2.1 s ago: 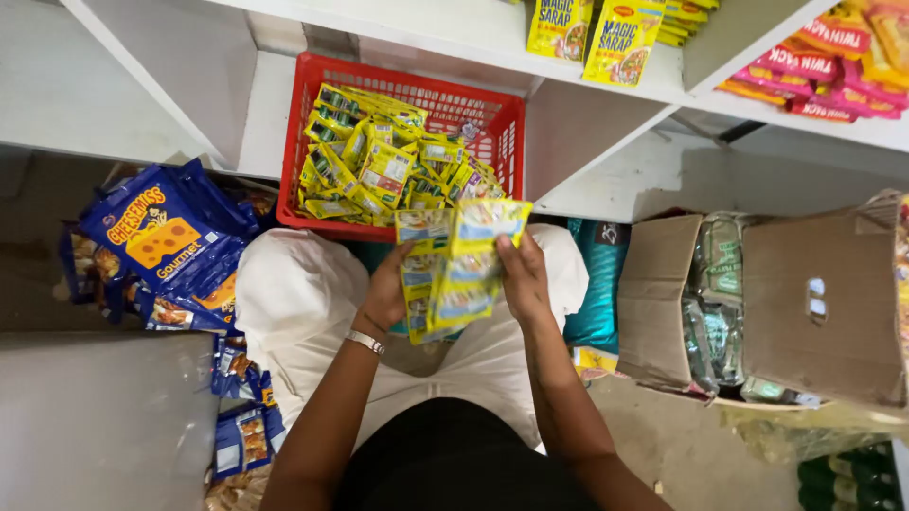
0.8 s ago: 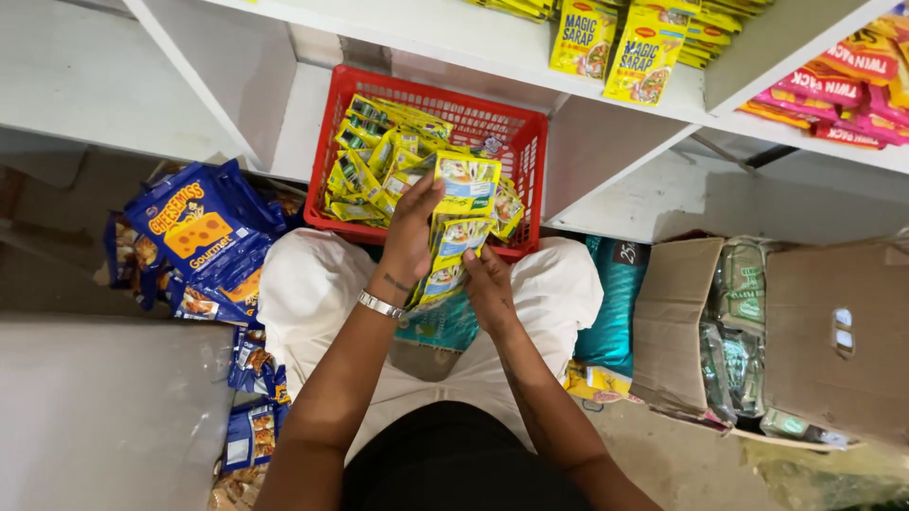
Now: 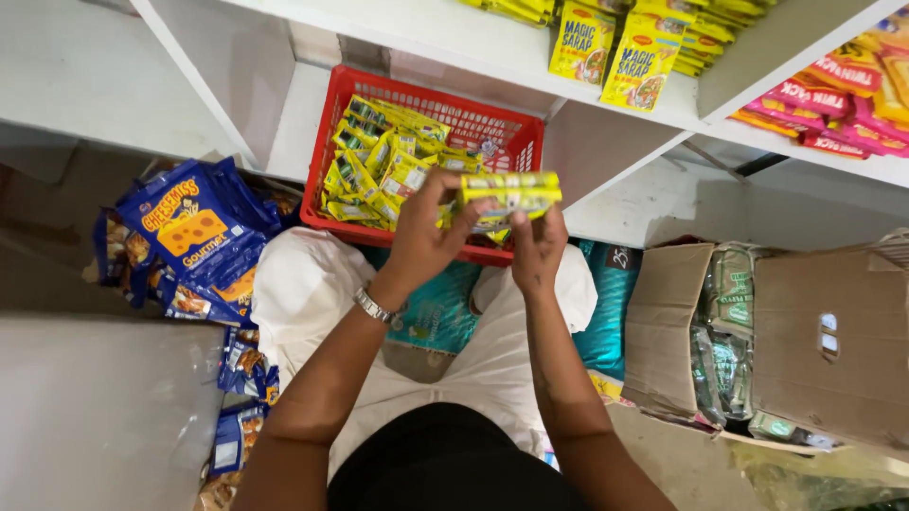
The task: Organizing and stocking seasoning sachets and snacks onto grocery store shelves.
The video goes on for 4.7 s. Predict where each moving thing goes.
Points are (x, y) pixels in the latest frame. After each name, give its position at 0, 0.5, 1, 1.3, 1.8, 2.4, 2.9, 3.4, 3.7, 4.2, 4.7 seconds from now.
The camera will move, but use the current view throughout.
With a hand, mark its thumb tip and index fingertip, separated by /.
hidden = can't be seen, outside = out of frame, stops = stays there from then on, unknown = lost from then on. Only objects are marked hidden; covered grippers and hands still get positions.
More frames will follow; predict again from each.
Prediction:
stack of yellow and blue sachet strips: (508, 199) (439, 148) outside outside outside hidden hidden hidden hidden hidden hidden
yellow and purple Knorr Sinigang packets: (503, 205) (503, 205) (503, 205) (503, 205) (503, 205) (503, 205) (503, 205) (501, 203) (492, 217) (471, 222) (460, 207)
left hand: (486, 208)/(468, 190) (417, 143)/(413, 123) outside (392, 26)/(382, 21) (388, 13)/(382, 2) (411, 129)/(400, 125) (424, 268)/(417, 231) (419, 273)/(419, 234) (433, 250)/(418, 221) (439, 228)/(431, 222) (443, 220)/(424, 198)
right hand: (519, 213)/(522, 195) (445, 168)/(508, 91) outside outside outside (467, 200)/(464, 186) (486, 223)/(494, 207) (485, 242)/(492, 214) (504, 226)/(505, 216) (497, 216)/(491, 204) (469, 231)/(477, 208)

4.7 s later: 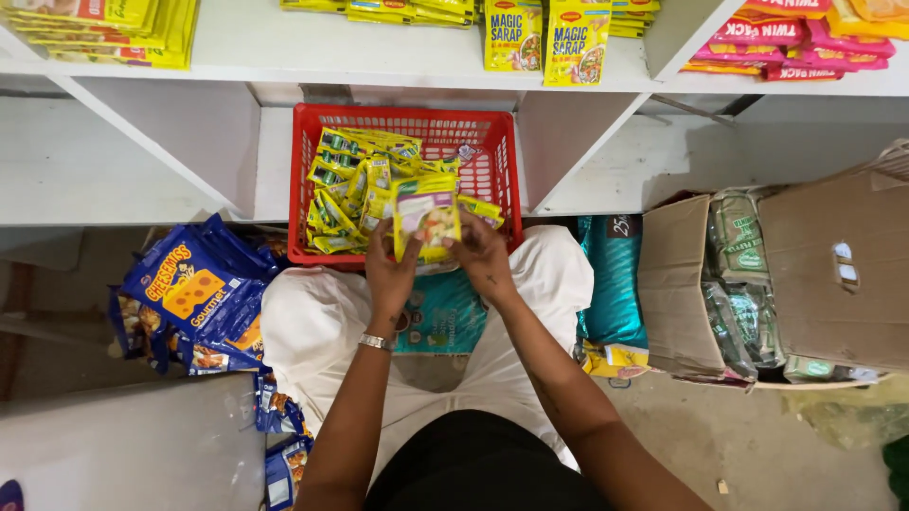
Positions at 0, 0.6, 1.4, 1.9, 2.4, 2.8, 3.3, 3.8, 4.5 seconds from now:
yellow and purple Knorr Sinigang packets: (428, 221) (389, 249) (374, 266) (394, 270) (422, 289) (425, 289) (412, 270) (384, 191) outside
left hand: (417, 237)/(394, 219) (384, 247)/(377, 230) (362, 256)/(359, 243) (372, 250)/(357, 229) (410, 269)/(410, 263) (412, 275)/(407, 264) (392, 250)/(377, 226) (330, 154)/(319, 137) (314, 68)/(300, 67)
right hand: (446, 241)/(450, 217) (441, 250)/(447, 214) (462, 253)/(464, 238) (439, 293)/(445, 250) (455, 320)/(441, 303) (462, 264)/(456, 256) (446, 229)/(422, 232) (395, 215)/(414, 165) outside

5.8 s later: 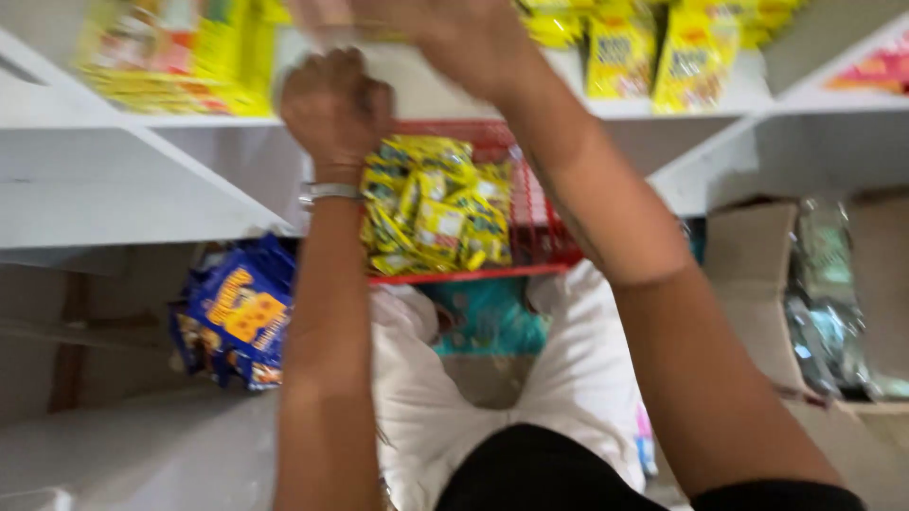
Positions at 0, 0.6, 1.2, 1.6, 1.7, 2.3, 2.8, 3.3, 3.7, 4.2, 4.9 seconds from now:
single yellow and red Knorr sachet: (439, 227) (419, 209) (432, 287) (431, 282) (432, 282) (420, 226) (446, 221) stops
long yellow and blue sachet strip: hidden (482, 210) (482, 210) (471, 223) (471, 220) (543, 194) (540, 172) (527, 210) (463, 228) (452, 270) (484, 279)
left hand: (375, 87)/(361, 76) (445, 285)/(444, 279) (414, 273)/(436, 250) (408, 270)/(434, 249) (409, 270)/(433, 249) (416, 211)/(403, 195) (507, 246)/(497, 217) (490, 263)/(488, 248) (469, 241)/(446, 201) (461, 296)/(454, 261) (475, 272)/(457, 247)
right hand: (421, 71)/(410, 63) (426, 211)/(434, 204) (495, 213)/(492, 199) (485, 214)/(483, 217) (487, 214)/(486, 214) (572, 141)/(559, 143) (596, 113)/(580, 101) (629, 148)/(622, 137) (516, 256)/(512, 205) (525, 236)/(486, 237) (496, 302)/(507, 224)

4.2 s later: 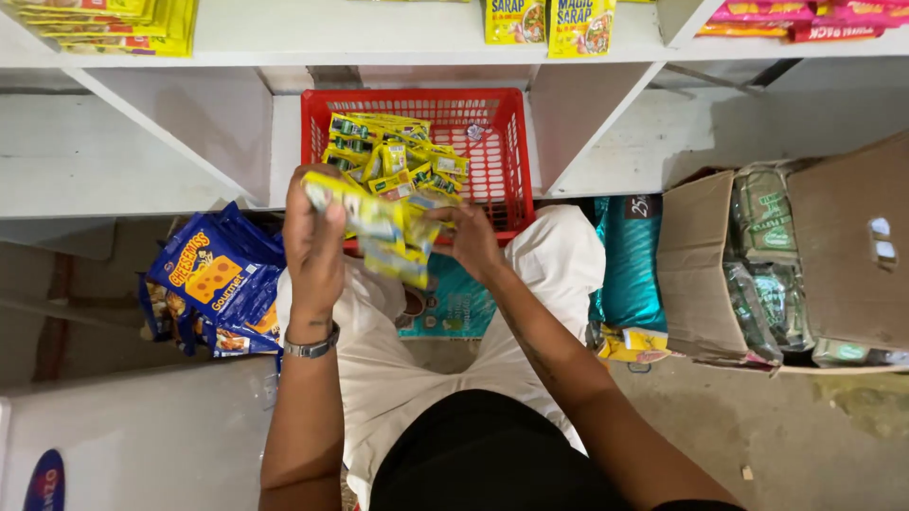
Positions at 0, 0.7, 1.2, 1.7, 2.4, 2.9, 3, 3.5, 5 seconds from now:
single yellow and red Knorr sachet: (392, 186) (392, 186) (392, 186) (392, 186) (392, 186) (391, 190) (399, 201) (398, 205) outside
long yellow and blue sachet strip: (378, 224) (417, 241) (414, 245) (391, 213) (357, 275) (358, 280) (355, 280) (366, 233) (228, 251)
left hand: (339, 208)/(338, 181) (402, 229)/(392, 211) (403, 241)/(403, 237) (394, 217)/(373, 200) (329, 265)/(339, 254) (328, 271)/(340, 261) (327, 269)/(339, 260) (335, 221)/(342, 206) (169, 253)/(186, 227)
right hand: (462, 206)/(431, 211) (424, 259)/(432, 184) (429, 261)/(431, 223) (412, 189)/(421, 183) (406, 250)/(402, 244) (394, 219)/(394, 191) (407, 217)/(408, 185) (401, 226)/(388, 213) outside

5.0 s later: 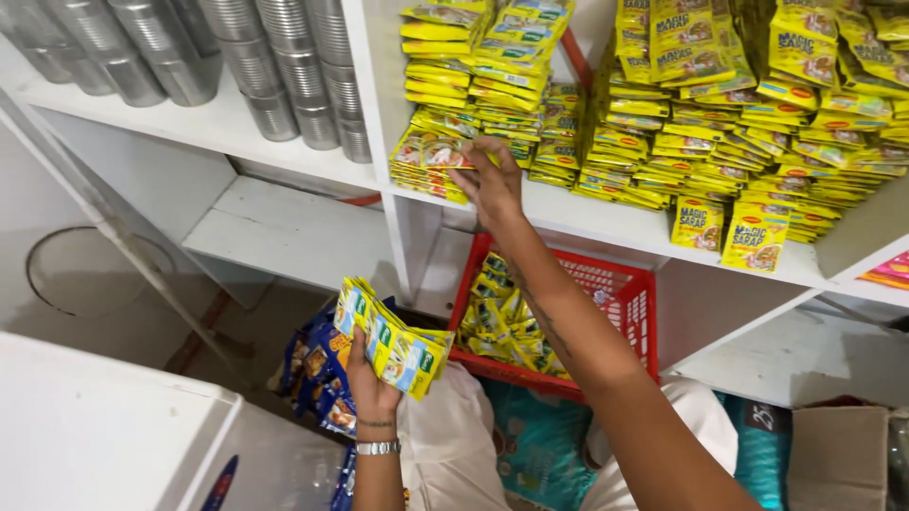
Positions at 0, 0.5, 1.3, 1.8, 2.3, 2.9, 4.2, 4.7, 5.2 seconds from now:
long yellow and blue sachet strip: (391, 341) (408, 333) (535, 173) (528, 21) (521, 37) stops
yellow and purple Knorr sachet strip: hidden hidden hidden hidden hidden hidden hidden (586, 320) (607, 299)
red plastic basket: (557, 315) (557, 315) (557, 315) (557, 315) (557, 315) (557, 315) (545, 339) (545, 336) (552, 316)
left hand: (357, 330)/(373, 312) (372, 321)/(390, 305) (484, 180)/(501, 163) (549, 217)/(544, 198) (546, 227)/(541, 206) (521, 371)/(522, 355) (515, 405)/(508, 394) (519, 410)/(517, 394) (533, 387)/(534, 379)
right hand: (465, 156)/(478, 142) (453, 168)/(459, 143) (538, 213)/(555, 133) (518, 39)/(545, 15) (546, 55)/(537, 57) (548, 377)/(543, 363) (526, 398)/(522, 385) (569, 419)/(555, 406) (585, 364)/(592, 357)

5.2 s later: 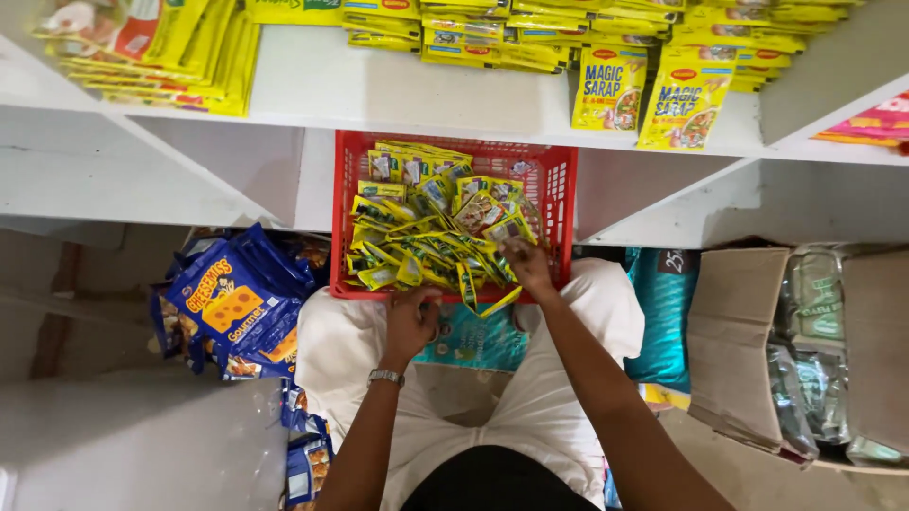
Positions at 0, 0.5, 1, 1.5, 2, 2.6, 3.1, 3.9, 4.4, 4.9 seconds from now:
yellow and purple Knorr sachet strip: (483, 213) (483, 213) (517, 241) (470, 252) (439, 222) (401, 201) (383, 187) outside outside hidden
left hand: (437, 305)/(438, 295) (402, 328)/(405, 317) (463, 285)/(439, 245) (403, 225)/(424, 197) (348, 164)/(379, 116) (375, 183)/(374, 153) (344, 156)/(344, 115) (389, 104)/(375, 80) (391, 106)/(382, 85) (390, 108)/(374, 80)
right hand: (500, 250)/(507, 241) (529, 214)/(550, 186) (522, 215)/(520, 205) (510, 244)/(512, 246) (479, 244)/(465, 212) (457, 256)/(460, 228) (444, 240)/(471, 180) outside outside unknown

